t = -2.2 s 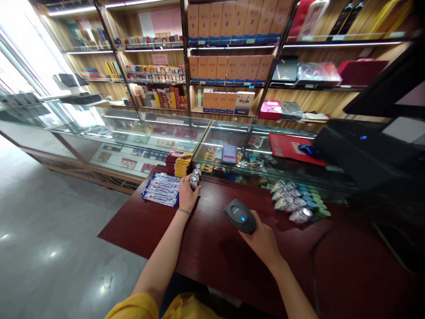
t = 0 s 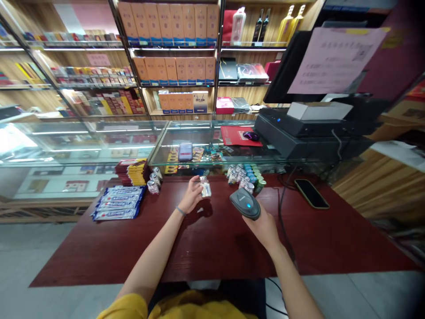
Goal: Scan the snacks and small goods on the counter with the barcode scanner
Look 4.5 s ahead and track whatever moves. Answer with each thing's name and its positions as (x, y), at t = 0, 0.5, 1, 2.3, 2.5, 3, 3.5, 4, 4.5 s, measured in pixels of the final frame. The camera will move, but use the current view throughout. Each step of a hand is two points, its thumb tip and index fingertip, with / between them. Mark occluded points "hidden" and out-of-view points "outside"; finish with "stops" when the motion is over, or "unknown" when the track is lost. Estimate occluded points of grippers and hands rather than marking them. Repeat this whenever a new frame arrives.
gray handheld barcode scanner: (245, 204) (207, 203) (198, 207) (198, 208) (198, 208) (201, 207) (242, 205) (277, 212) (278, 211)
small silver-capped candy bottle: (205, 187) (177, 192) (175, 191) (151, 196) stops
left hand: (203, 187)/(200, 176) (172, 191)/(174, 182) (170, 190)/(172, 181) (155, 197)/(149, 191) (154, 198)/(149, 191) (155, 196)/(144, 188) (205, 191)/(202, 182) (254, 198)/(251, 183) (252, 195)/(252, 187)
right hand: (245, 213)/(248, 204) (208, 212)/(211, 197) (201, 215)/(202, 206) (201, 216)/(201, 203) (201, 216)/(200, 203) (205, 215)/(205, 201) (242, 215)/(244, 205) (276, 222)/(280, 213) (278, 222)/(283, 213)

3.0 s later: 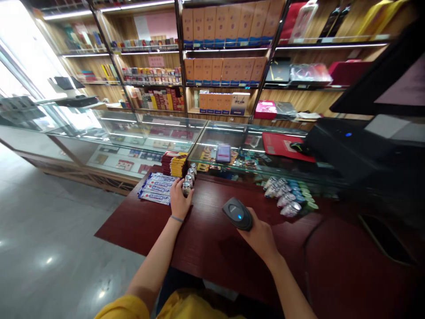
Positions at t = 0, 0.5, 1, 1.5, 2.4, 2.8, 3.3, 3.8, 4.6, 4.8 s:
gray handheld barcode scanner: (238, 214) (287, 226) (336, 248) (337, 248) (270, 216) (245, 215) (247, 214) (250, 213) (251, 210) (254, 211)
silver-capped pink candy bottle: (290, 209) (290, 209) (292, 209) (289, 207) (226, 192) (217, 190) (208, 185) (205, 174) (206, 169) (207, 169)
left hand: (193, 190)/(185, 180) (244, 199)/(243, 189) (301, 221)/(301, 204) (297, 217)/(299, 208) (225, 191)/(223, 179) (215, 189)/(214, 178) (212, 187)/(206, 176) (208, 179)/(207, 169) (208, 175)/(204, 163) (210, 176)/(206, 164)
right hand: (240, 223)/(242, 209) (287, 238)/(290, 226) (334, 260)/(341, 252) (336, 261)/(344, 253) (268, 227)/(274, 214) (247, 226)/(249, 211) (249, 224)/(251, 212) (252, 222)/(254, 212) (251, 218)/(254, 208) (256, 220)/(258, 209)

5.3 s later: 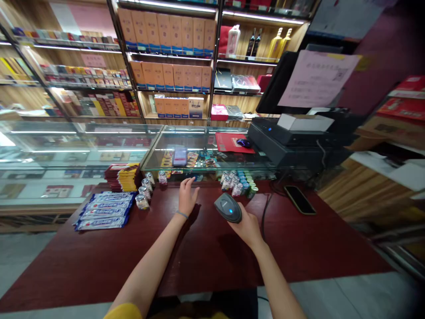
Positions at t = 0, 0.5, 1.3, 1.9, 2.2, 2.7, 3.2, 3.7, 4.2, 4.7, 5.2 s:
gray handheld barcode scanner: (228, 208) (254, 210) (254, 209) (211, 202) (202, 211) (205, 212) (207, 209) (211, 207) (216, 203) (246, 192) (261, 190)
silver-capped pink candy bottle: (237, 189) (237, 189) (219, 191) (174, 194) (174, 194) (174, 194) (162, 186) stops
left hand: (197, 188)/(195, 178) (240, 197)/(239, 183) (223, 194)/(217, 182) (171, 194)/(171, 185) (170, 193)/(170, 185) (171, 194)/(167, 184) (166, 192)/(162, 182) (165, 186)/(162, 177) (168, 185)/(161, 176) (214, 187)/(209, 177) (229, 189)/(229, 178)
right hand: (229, 217)/(232, 209) (254, 219)/(256, 209) (253, 217)/(257, 207) (212, 210)/(213, 198) (206, 218)/(205, 203) (208, 219)/(208, 208) (210, 215)/(210, 207) (214, 212)/(214, 204) (217, 210)/(219, 200) (244, 200)/(248, 191) (256, 197)/(261, 192)

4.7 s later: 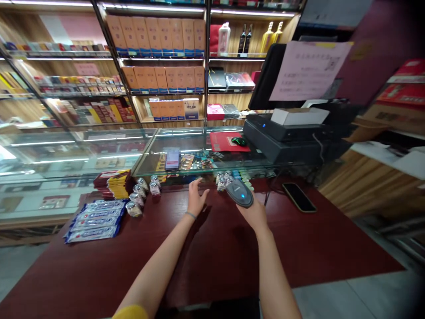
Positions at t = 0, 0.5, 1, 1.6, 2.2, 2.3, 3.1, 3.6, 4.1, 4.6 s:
gray handheld barcode scanner: (240, 193) (256, 190) (250, 190) (212, 208) (200, 221) (201, 221) (201, 217) (196, 221) (196, 221) (218, 202)
small silver-capped candy bottle: (221, 185) (221, 184) (209, 184) (172, 200) (170, 202) (170, 202) (155, 197) (127, 221) (128, 219) hidden
left hand: (207, 190)/(202, 179) (224, 190)/(223, 179) (213, 188)/(203, 176) (166, 201)/(168, 189) (164, 199)/(168, 189) (165, 199)/(168, 189) (161, 200)/(151, 189) (131, 225)/(123, 214) (133, 224)/(120, 211) (168, 200)/(157, 191)
right hand: (238, 201)/(242, 192) (250, 197)/(256, 192) (246, 198)/(250, 193) (212, 216)/(210, 205) (205, 227)/(203, 218) (205, 227)/(203, 217) (204, 224)/(203, 213) (200, 227)/(199, 217) (200, 227)/(198, 216) (220, 210)/(221, 202)

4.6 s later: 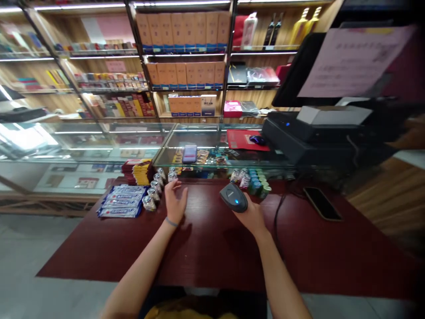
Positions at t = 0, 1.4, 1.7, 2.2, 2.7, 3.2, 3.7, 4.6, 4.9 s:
gray handheld barcode scanner: (234, 198) (249, 194) (224, 203) (213, 213) (216, 210) (216, 211) (217, 210) (251, 192) (266, 191)
silver-capped pink candy bottle: (244, 182) (204, 185) (185, 190) (185, 190) (173, 183) stops
left hand: (186, 190)/(177, 180) (204, 185)/(198, 174) (182, 185)/(185, 181) (182, 186)/(184, 182) (177, 187)/(168, 178) (173, 188)/(167, 179) (174, 188)/(166, 178) (222, 181)/(218, 169) (238, 181)/(235, 169)
right hand: (235, 205)/(237, 198) (247, 201)/(251, 194) (225, 211)/(228, 197) (219, 220)/(217, 212) (220, 217)/(219, 208) (220, 217)/(219, 207) (220, 217)/(220, 207) (250, 200)/(254, 193) (263, 198)/(269, 189)

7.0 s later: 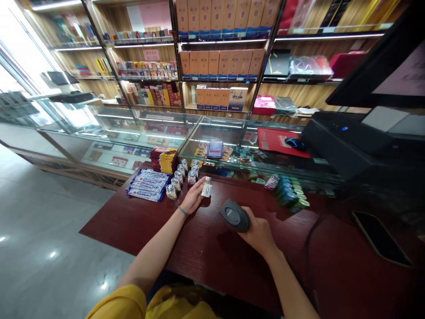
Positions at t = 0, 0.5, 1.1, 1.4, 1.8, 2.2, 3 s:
gray handheld barcode scanner: (235, 215) (238, 214) (239, 214) (239, 214) (250, 209) (283, 203) (315, 205)
small silver-capped candy bottle: (207, 188) (191, 181) (191, 184) stops
left hand: (204, 186)/(205, 178) (197, 186)/(191, 176) (193, 189)/(191, 179) (195, 189)/(191, 177) (204, 192)/(201, 181) (246, 187)/(245, 174) (276, 187)/(281, 177)
right hand: (240, 225)/(239, 211) (242, 222)/(243, 209) (242, 222)/(243, 211) (242, 222)/(243, 209) (252, 217)/(254, 206) (281, 211)/(286, 203) (307, 213)/(315, 208)

